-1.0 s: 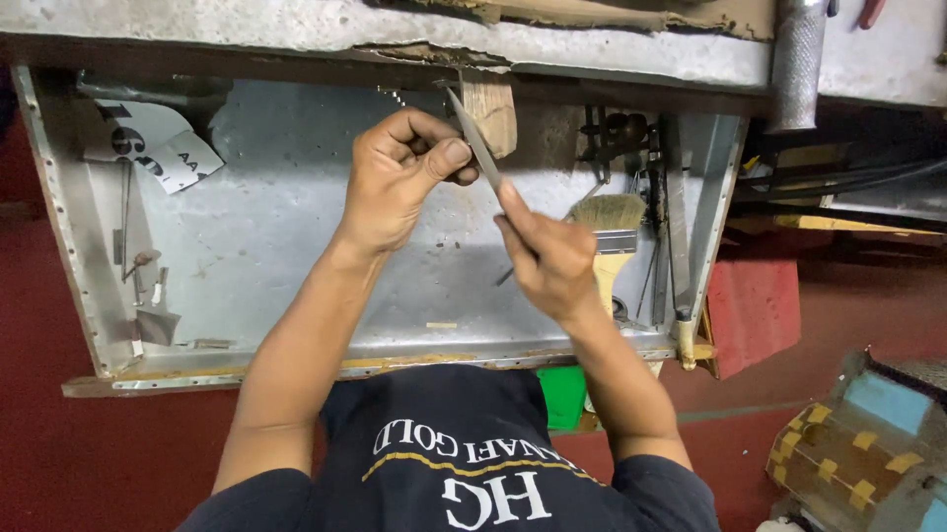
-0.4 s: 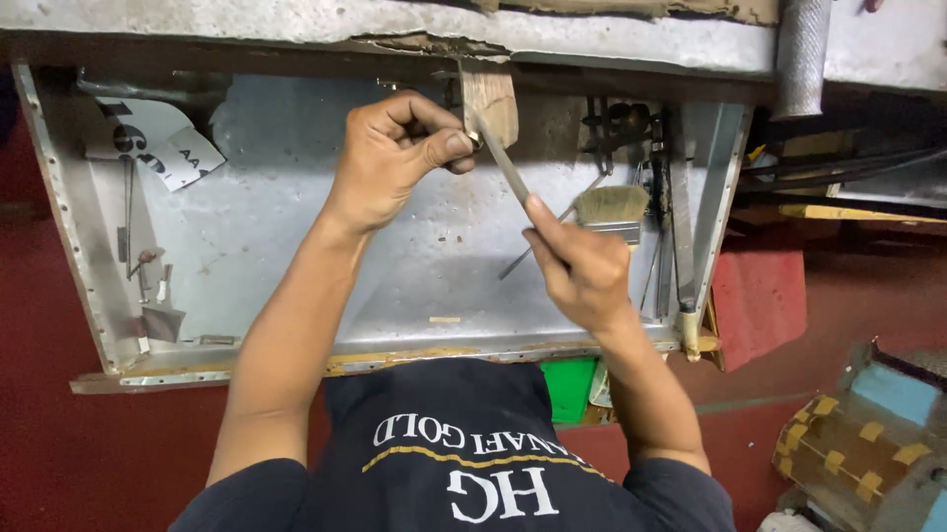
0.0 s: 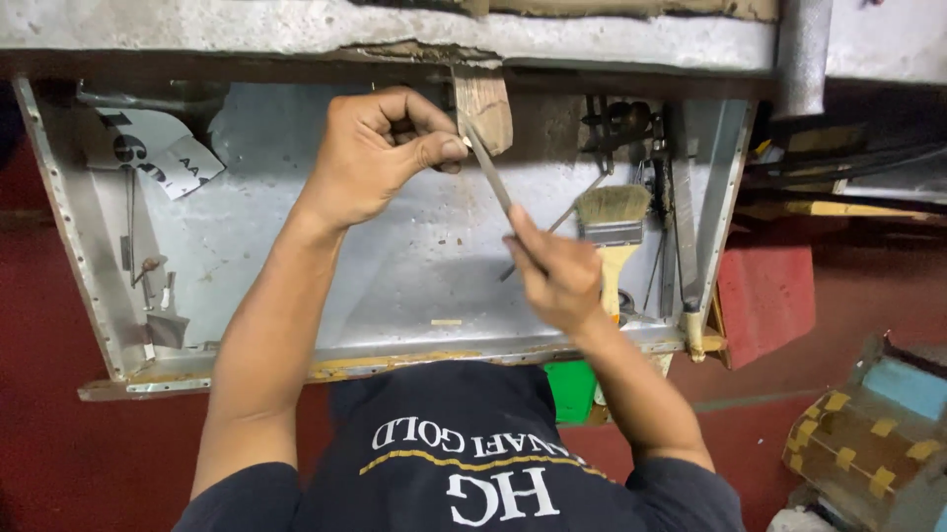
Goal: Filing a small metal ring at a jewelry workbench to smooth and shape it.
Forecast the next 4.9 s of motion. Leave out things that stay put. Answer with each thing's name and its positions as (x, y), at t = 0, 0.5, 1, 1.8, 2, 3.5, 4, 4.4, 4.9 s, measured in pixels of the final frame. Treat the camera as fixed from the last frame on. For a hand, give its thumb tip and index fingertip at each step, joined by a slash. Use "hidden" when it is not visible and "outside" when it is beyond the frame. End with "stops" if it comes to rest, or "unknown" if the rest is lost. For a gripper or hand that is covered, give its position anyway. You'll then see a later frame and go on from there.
flat metal hand file: (496, 183) (492, 177) (474, 149) (474, 144) (493, 180) (490, 172) (477, 140) (503, 176) (503, 186)
right hand: (513, 239)/(519, 213) (509, 230)/(513, 207) (513, 214)/(507, 179) (511, 213)/(506, 184) (510, 238)/(515, 217) (510, 230)/(509, 205) (505, 212)/(504, 183) (516, 234)/(519, 209) (518, 241)/(519, 216)

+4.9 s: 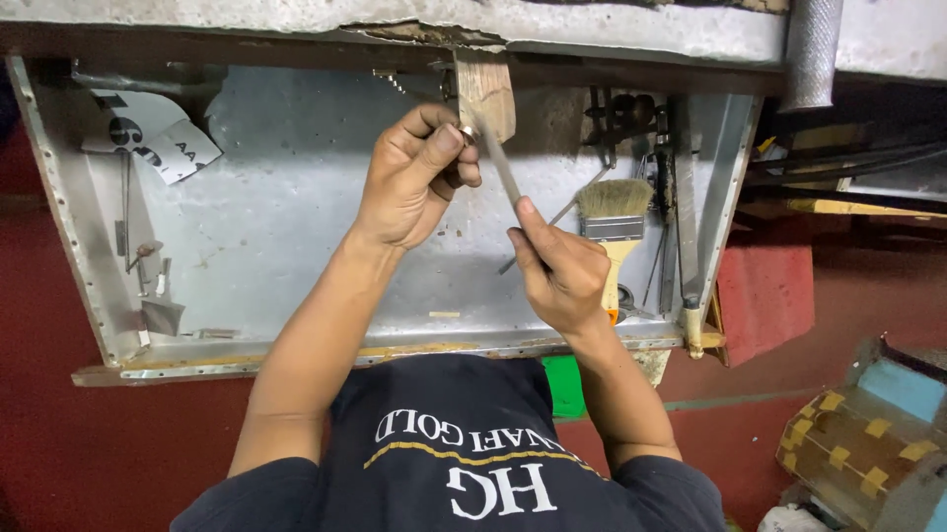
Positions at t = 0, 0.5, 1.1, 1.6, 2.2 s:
flat metal hand file: (506, 176) (472, 131) (493, 170) (522, 179) (489, 160)
right hand: (521, 232)/(522, 207) (494, 198)/(501, 169) (504, 223)/(514, 203) (527, 233)/(540, 211) (502, 212)/(513, 193)

